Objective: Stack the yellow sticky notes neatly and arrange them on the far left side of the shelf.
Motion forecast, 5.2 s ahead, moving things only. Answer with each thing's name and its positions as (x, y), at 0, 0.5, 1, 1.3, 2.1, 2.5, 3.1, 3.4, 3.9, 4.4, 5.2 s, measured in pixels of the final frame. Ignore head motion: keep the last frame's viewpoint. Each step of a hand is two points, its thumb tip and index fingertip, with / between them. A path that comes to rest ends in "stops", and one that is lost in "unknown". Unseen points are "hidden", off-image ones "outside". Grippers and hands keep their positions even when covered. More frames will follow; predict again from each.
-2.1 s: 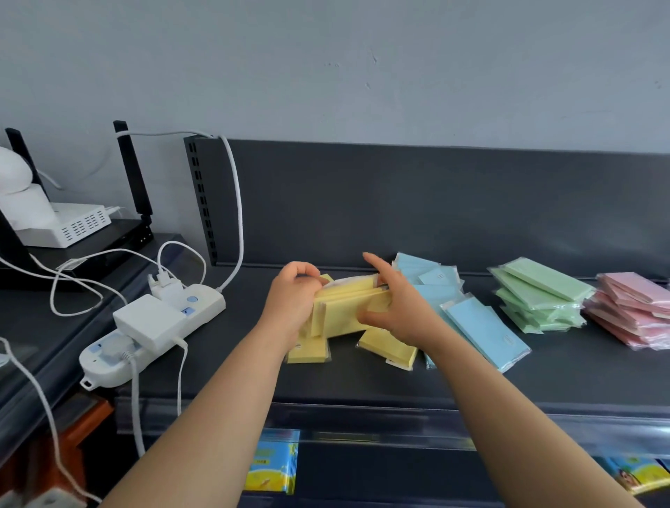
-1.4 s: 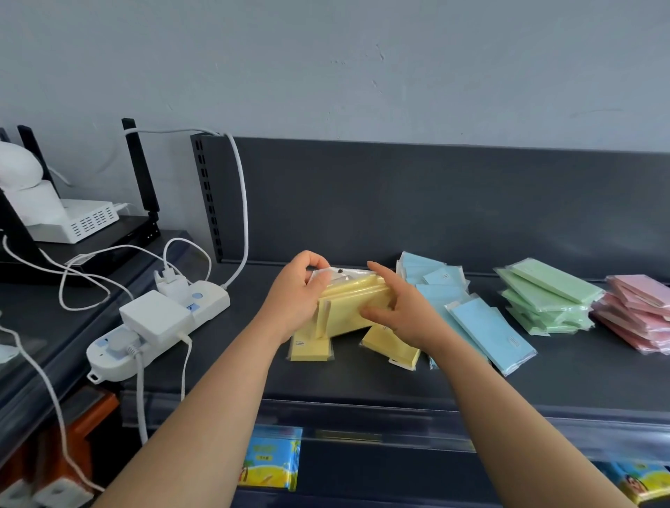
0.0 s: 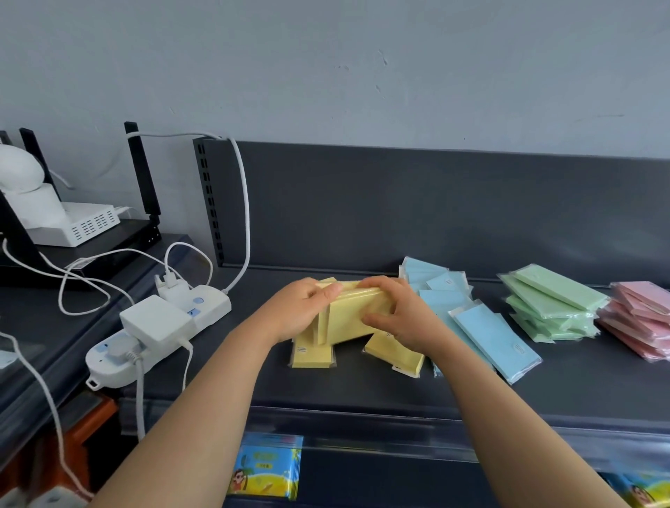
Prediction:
stack of large yellow sticky notes: (351, 312) (348, 308) (361, 285) (383, 264) (348, 263) (344, 263) (343, 264) (345, 266) (343, 263) (340, 262) (344, 254)
left hand: (341, 282)/(333, 306) (310, 274)/(301, 296) (309, 255)/(328, 273) (329, 285)/(321, 263) (331, 268)/(323, 260) (326, 266)/(318, 265) (328, 277)/(315, 238) (329, 279)/(320, 234) (327, 275)/(310, 234) (328, 274)/(316, 256) (344, 325)/(314, 296)
right hand: (362, 316)/(358, 284) (362, 304)/(366, 283) (368, 283)/(384, 272) (394, 258)/(410, 248) (369, 268)/(373, 242) (364, 266)/(367, 259) (363, 266)/(358, 241) (363, 270)/(367, 257) (360, 266)/(369, 242) (355, 276)/(366, 267) (354, 325)/(363, 296)

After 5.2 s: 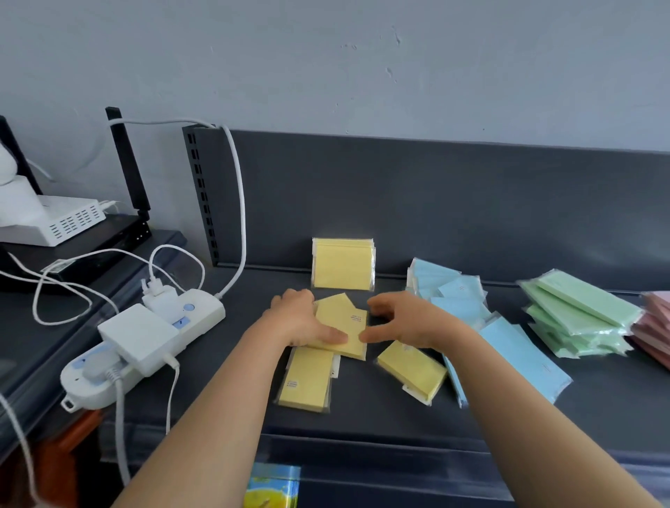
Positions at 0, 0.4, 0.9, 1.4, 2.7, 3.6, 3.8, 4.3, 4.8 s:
square yellow sticky note pad: (341, 329) (333, 308) (319, 279) (319, 271) (344, 307) (346, 268) (341, 261) (354, 253) (343, 265)
second square yellow sticky note pad: (335, 302) (335, 302) (344, 308) (354, 284) (356, 285) (359, 253) (352, 253) (366, 247) (351, 256)
narrow yellow sticky note pad: (412, 369) (412, 369) (412, 369) (412, 369) (406, 367) (373, 290) (362, 288) (357, 276) (344, 286)
left hand: (348, 336)/(315, 301) (340, 316)/(319, 275) (315, 278)/(298, 262) (315, 277)/(294, 262) (338, 295)/(325, 286) (333, 267)/(332, 257) (327, 267)/(327, 262) (345, 268)/(334, 256) (323, 288)/(324, 271)
right hand: (359, 337)/(369, 302) (356, 331)/(374, 299) (356, 311)/(358, 300) (358, 298)/(364, 288) (394, 377)/(414, 349) (372, 290)/(386, 279) (379, 288)/(379, 272) (360, 283)/(368, 270) (347, 298)/(361, 289)

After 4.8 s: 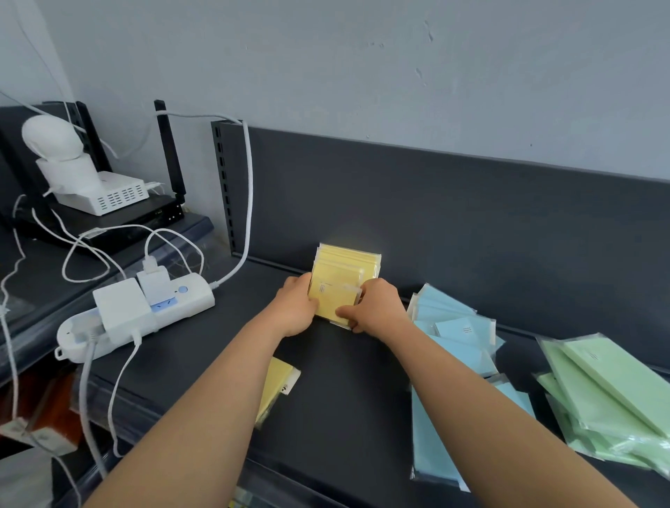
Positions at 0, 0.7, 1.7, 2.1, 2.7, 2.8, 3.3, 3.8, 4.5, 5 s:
narrow yellow sticky note pad: (337, 300) (331, 295) (332, 286) stops
small yellow sticky note pad: (275, 385) (275, 385) (307, 340) (320, 312) (324, 300) (324, 300) (324, 305) (323, 301) (325, 304) (313, 299)
left hand: (313, 297)/(321, 280) (319, 304)/(320, 276) (316, 366)/(318, 317) (310, 311)/(309, 292) (310, 307)/(308, 286) (311, 308)/(305, 283) (319, 315)/(310, 295) (316, 314)/(308, 289) (318, 300)/(301, 281) (407, 318)/(380, 282)
right hand: (336, 312)/(354, 306) (343, 315)/(353, 314) (320, 345)/(324, 342) (341, 322)/(343, 311) (338, 320)/(346, 312) (338, 321)/(349, 311) (342, 324)/(350, 325) (346, 321)/(346, 317) (350, 311)/(365, 302) (439, 343)/(446, 312)

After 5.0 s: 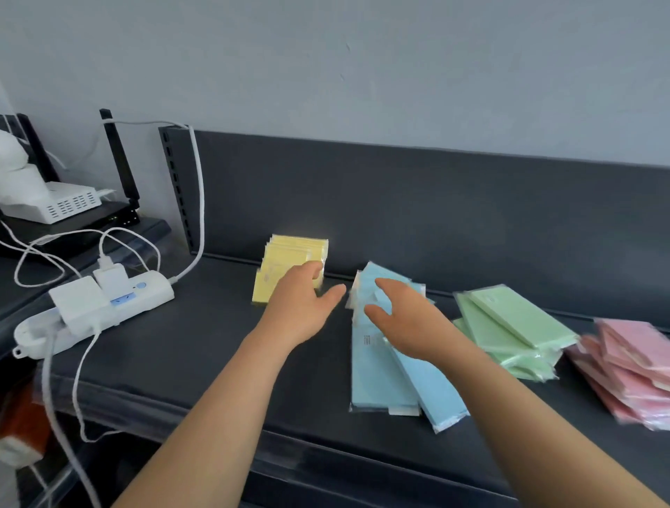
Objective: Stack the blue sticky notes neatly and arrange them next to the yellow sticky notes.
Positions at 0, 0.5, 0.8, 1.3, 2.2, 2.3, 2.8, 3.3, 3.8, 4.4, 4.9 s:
large blue sticky note pad: (377, 367) (391, 374) (380, 370) (368, 364) (324, 336) (323, 329) (316, 309) (314, 300) (315, 292) (300, 295) (308, 283)
blue sticky note pad with white tab: (431, 385) (427, 387) (433, 397) (438, 405) (417, 392) (417, 400) stops
second large blue sticky note pad: hidden (384, 281) (384, 281) (384, 281) (384, 281) (384, 281) (382, 290) (375, 301) (346, 275) (315, 286) (318, 274)
third large blue sticky note pad: hidden hidden hidden hidden hidden hidden hidden (381, 277) (381, 277) (374, 295) (362, 273)
left hand: (343, 284)/(321, 258) (387, 364)/(370, 347) (368, 354)/(349, 335) (354, 341)/(338, 325) (308, 313)/(299, 301) (304, 307)/(299, 298) (299, 292)/(297, 281) (297, 284)/(294, 273) (327, 262)/(311, 263) (299, 276)/(283, 269) (305, 264)/(294, 256)
right hand: (368, 300)/(377, 278) (400, 366)/(409, 323) (414, 373)/(422, 331) (424, 394)/(462, 373) (397, 352)/(402, 332) (397, 335)/(409, 304) (390, 307)/(402, 281) (391, 298)/(396, 280) (362, 284)/(367, 285) (376, 304)/(388, 279) (376, 275)/(377, 274)

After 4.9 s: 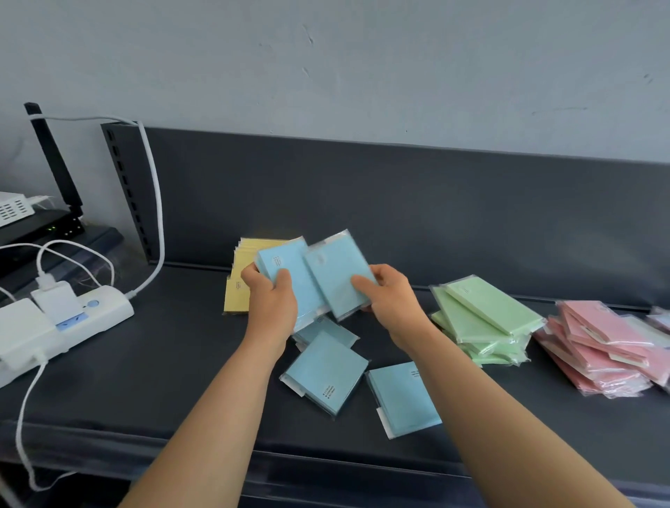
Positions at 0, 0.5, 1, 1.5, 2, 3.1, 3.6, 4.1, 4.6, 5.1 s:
large blue sticky note pad: (288, 289) (282, 299) (268, 291) (279, 294) (343, 275) (353, 264) stops
second large blue sticky note pad: (294, 278) (289, 293) (273, 288) (289, 287) (344, 270) (352, 270) stops
third large blue sticky note pad: (340, 273) (302, 290) (286, 285) (302, 283) (348, 268) (353, 269) (353, 269) (353, 293) stops
square blue sticky note pad: (327, 372) (327, 372) (327, 372) (327, 372) (327, 372) (327, 372) (327, 372) (327, 372) (327, 372) (328, 422)
second square blue sticky note pad: hidden (343, 295) (345, 332) stops
small blue sticky note pad: hidden (388, 296) (380, 294) (383, 321) (390, 334) stops
left hand: (281, 268)/(268, 261) (280, 273)/(256, 262) (261, 269)/(235, 260) (275, 267)/(253, 260) (323, 266)/(292, 246) (332, 277)/(325, 260) (335, 277)/(323, 261) (336, 279)/(322, 267) (348, 324)/(339, 298) (344, 416)/(295, 359)
right hand: (354, 275)/(355, 273) (369, 319)/(348, 306) (376, 313)/(355, 290) (394, 344)/(359, 328) (361, 278)/(373, 254) (377, 287)/(374, 270) (376, 290)/(380, 278) (369, 300)/(381, 289) (369, 333)/(377, 304) (401, 407)/(402, 345)

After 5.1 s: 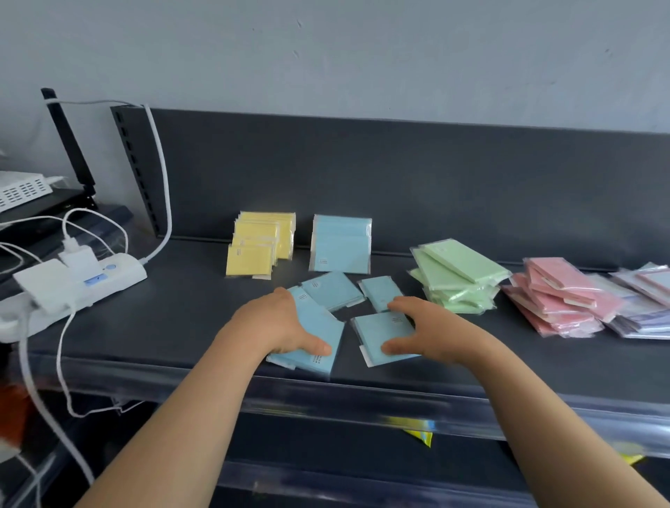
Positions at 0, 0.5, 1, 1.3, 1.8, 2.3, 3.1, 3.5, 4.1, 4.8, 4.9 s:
blue sticky note pad with white tab: (383, 337) (382, 336) (372, 336) (367, 288) (313, 268) (292, 280) (287, 274) (319, 254) (341, 258) (351, 251) (349, 239)
square blue sticky note pad: (312, 338) (313, 331) (299, 297) (318, 289) (285, 256) (267, 265) (267, 250) (301, 280) (315, 280) (318, 273) (320, 258)
second square blue sticky note pad: (332, 291) (332, 291) (332, 291) (332, 291) (332, 291) (340, 309) (348, 302) (342, 293) (344, 284) (345, 279) (345, 270)
left hand: (331, 350)/(290, 309) (321, 336)/(309, 312) (293, 291)/(284, 273) (311, 286)/(310, 273) (293, 261)/(287, 246) (270, 267)/(271, 260) (270, 255)/(259, 249) (310, 248)/(308, 239) (320, 240)/(321, 254) (328, 268)/(326, 246) (329, 259)/(325, 232)
right hand: (380, 344)/(384, 297) (375, 358)/(386, 311) (368, 339)/(388, 317) (378, 296)/(374, 286) (366, 281)/(359, 283) (346, 309)/(353, 306) (340, 314)/(368, 291) (345, 298)/(358, 268) (340, 279)/(352, 275) (343, 276)/(360, 269) (348, 269)/(362, 255)

